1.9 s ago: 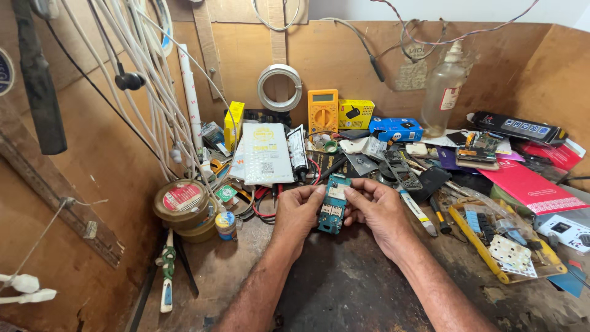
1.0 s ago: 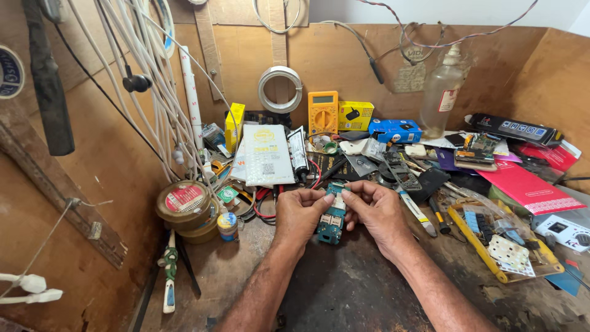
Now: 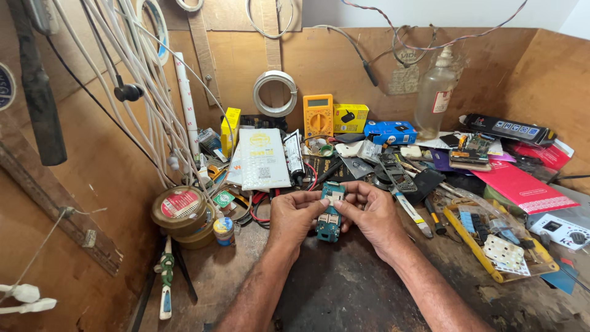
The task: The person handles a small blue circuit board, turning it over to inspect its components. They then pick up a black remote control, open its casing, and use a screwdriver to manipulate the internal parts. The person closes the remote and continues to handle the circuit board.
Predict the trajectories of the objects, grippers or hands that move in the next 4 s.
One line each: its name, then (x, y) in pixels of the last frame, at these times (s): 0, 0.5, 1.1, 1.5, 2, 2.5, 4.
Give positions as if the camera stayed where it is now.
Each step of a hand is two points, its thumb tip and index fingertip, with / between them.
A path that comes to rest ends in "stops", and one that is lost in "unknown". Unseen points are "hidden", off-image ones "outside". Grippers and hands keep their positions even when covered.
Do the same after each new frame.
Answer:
small blue circuit board with screen and keypad: (330, 212) (328, 214) (303, 194) (324, 187) (328, 189) (327, 191) (332, 181)
left hand: (327, 200)/(326, 195) (326, 202)/(325, 197) (304, 177)/(317, 188) (316, 193)/(318, 188) (323, 197)/(324, 191) (324, 198)/(324, 193) (329, 195)/(318, 180)
right hand: (336, 203)/(334, 191) (337, 199)/(334, 196) (353, 192)/(352, 183) (346, 201)/(340, 184) (334, 201)/(330, 199) (336, 201)/(333, 199) (343, 199)/(342, 193)

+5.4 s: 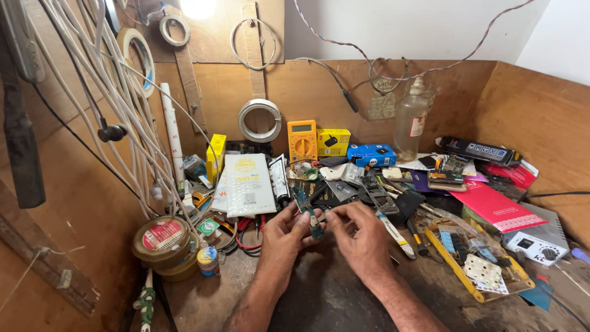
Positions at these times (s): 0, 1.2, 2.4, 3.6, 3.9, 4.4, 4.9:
small blue circuit board with screen and keypad: (308, 213) (287, 216) (317, 219) (361, 189) (360, 188) (356, 191) (330, 211)
dark gray rear casing: (377, 192) (340, 199) hidden (337, 220) (335, 216) (323, 201) (328, 214)
left hand: (306, 214)/(308, 202) (280, 203)/(290, 207) (306, 214)/(305, 214) (333, 224)/(317, 205) (328, 218)/(316, 210) (318, 204)/(317, 192) (308, 205)/(311, 193)
right hand: (329, 217)/(333, 217) (337, 214)/(349, 197) (339, 211)/(320, 221) (368, 193)/(354, 189) (366, 195)/(356, 188) (362, 198)/(354, 194) (329, 222)/(337, 205)

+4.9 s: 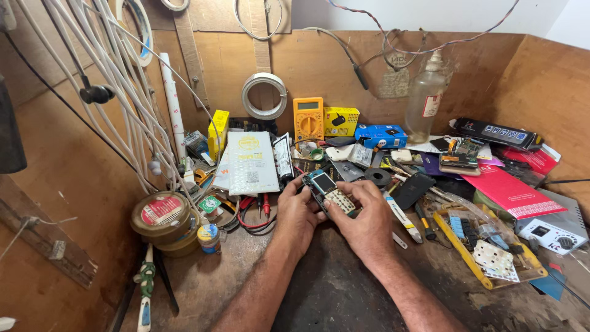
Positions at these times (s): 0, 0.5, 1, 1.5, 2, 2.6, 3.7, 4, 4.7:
small blue circuit board with screen and keypad: (330, 193) (327, 194) (324, 195) (324, 196) (314, 195) (285, 177) (280, 180) (284, 181) (323, 198)
dark gray rear casing: (327, 196) (324, 198) (322, 199) (321, 199) (313, 199) (284, 181) (278, 184) (283, 185) (323, 201)
black front casing with keypad: (316, 201) (316, 201) (316, 201) (316, 201) (316, 201) (316, 201) (326, 205) (331, 204) (357, 179)
left hand: (307, 187)/(311, 174) (308, 190)/(308, 170) (308, 191)/(309, 171) (307, 188)/(308, 171) (313, 188)/(300, 171) (288, 179)/(276, 165) (287, 181)/(279, 167) (291, 179)/(283, 166) (325, 202)/(316, 173)
right hand: (328, 204)/(338, 187) (324, 205)/(332, 187) (323, 208)/(331, 191) (322, 209)/(330, 191) (330, 197)/(331, 186) (339, 194)/(341, 188) (305, 211)/(339, 200) (321, 217)/(341, 190) (354, 187)/(353, 174)

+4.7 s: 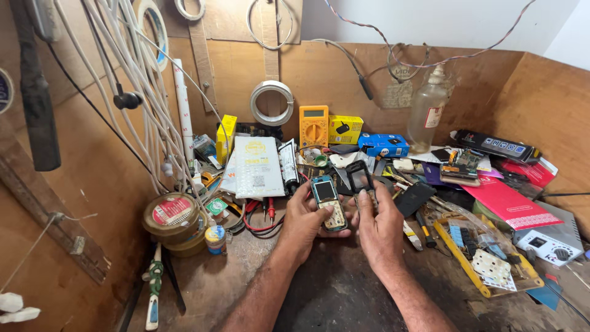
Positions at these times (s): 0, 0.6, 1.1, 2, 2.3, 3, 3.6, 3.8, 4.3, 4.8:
dark gray rear casing: (328, 207) (329, 212) (332, 205) (326, 208) (311, 198) (334, 199) (341, 203) (339, 206) (332, 206) (332, 207)
black front casing with keypad: (362, 185) (344, 195) (336, 200) (330, 205) (313, 193) (335, 193) (341, 198) (339, 202) (332, 201) (332, 202)
left hand: (330, 207)/(322, 178) (310, 188)/(334, 191) (307, 186)/(333, 189) (310, 186)/(327, 186) (313, 191)/(313, 183) (322, 191)/(320, 185) (335, 201)/(335, 190) (335, 207)/(338, 196) (331, 205)/(332, 197) (329, 207)/(332, 199)
right hand: (360, 193)/(358, 181) (343, 208)/(349, 185) (330, 211)/(343, 189) (320, 220)/(328, 191) (320, 224)/(323, 197) (346, 201)/(347, 193) (342, 205)/(349, 198) (343, 208)/(349, 201) stops

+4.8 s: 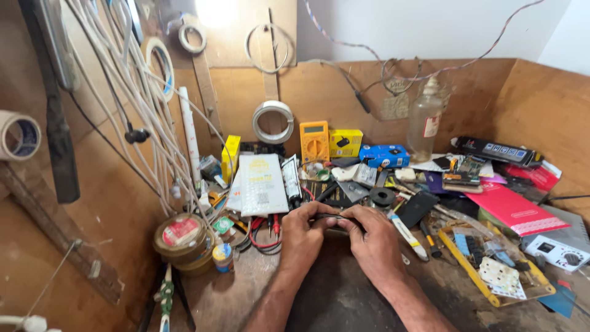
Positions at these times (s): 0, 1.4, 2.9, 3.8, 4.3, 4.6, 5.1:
dark gray rear casing: (333, 221) (341, 210) (336, 223) (332, 220) (336, 224) (336, 220) (337, 216)
black front casing with keypad: (333, 217) (342, 204) (337, 219) (332, 215) (337, 221) (337, 216) (337, 211)
left hand: (330, 222)/(333, 214) (334, 214)/(335, 199) (330, 219)/(330, 214) (324, 219)/(330, 209) (328, 223)/(331, 213) (323, 217)/(326, 209) (343, 217)/(342, 203)
right hand: (342, 222)/(346, 216) (346, 214)/(354, 205) (335, 227)/(341, 217) (337, 222)/(343, 213) (340, 229)/(349, 223) (339, 225)/(348, 216) (344, 222)/(351, 218)

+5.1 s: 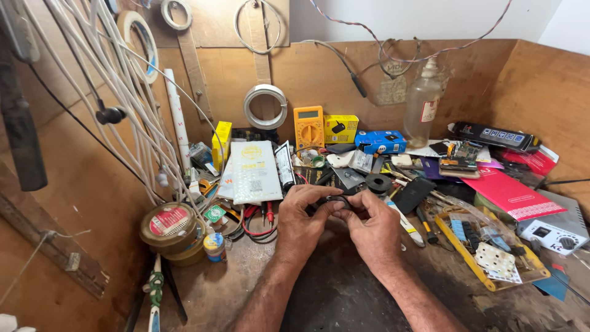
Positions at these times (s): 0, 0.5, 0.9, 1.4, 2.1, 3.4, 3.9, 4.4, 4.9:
left hand: (339, 204)/(338, 190) (336, 206)/(336, 194) (319, 208)/(326, 198) (323, 206)/(332, 195) (315, 200)/(318, 191) (321, 200)/(328, 187) (316, 210)/(317, 190) (314, 203)/(316, 189) (309, 194)/(304, 176)
right hand: (339, 209)/(346, 205) (339, 212)/(343, 208) (336, 215)/(344, 201) (338, 211)/(345, 203) (340, 205)/(340, 205) (341, 206)/(343, 190) (357, 198)/(358, 193) (342, 206)/(345, 191) (340, 205)/(342, 196)

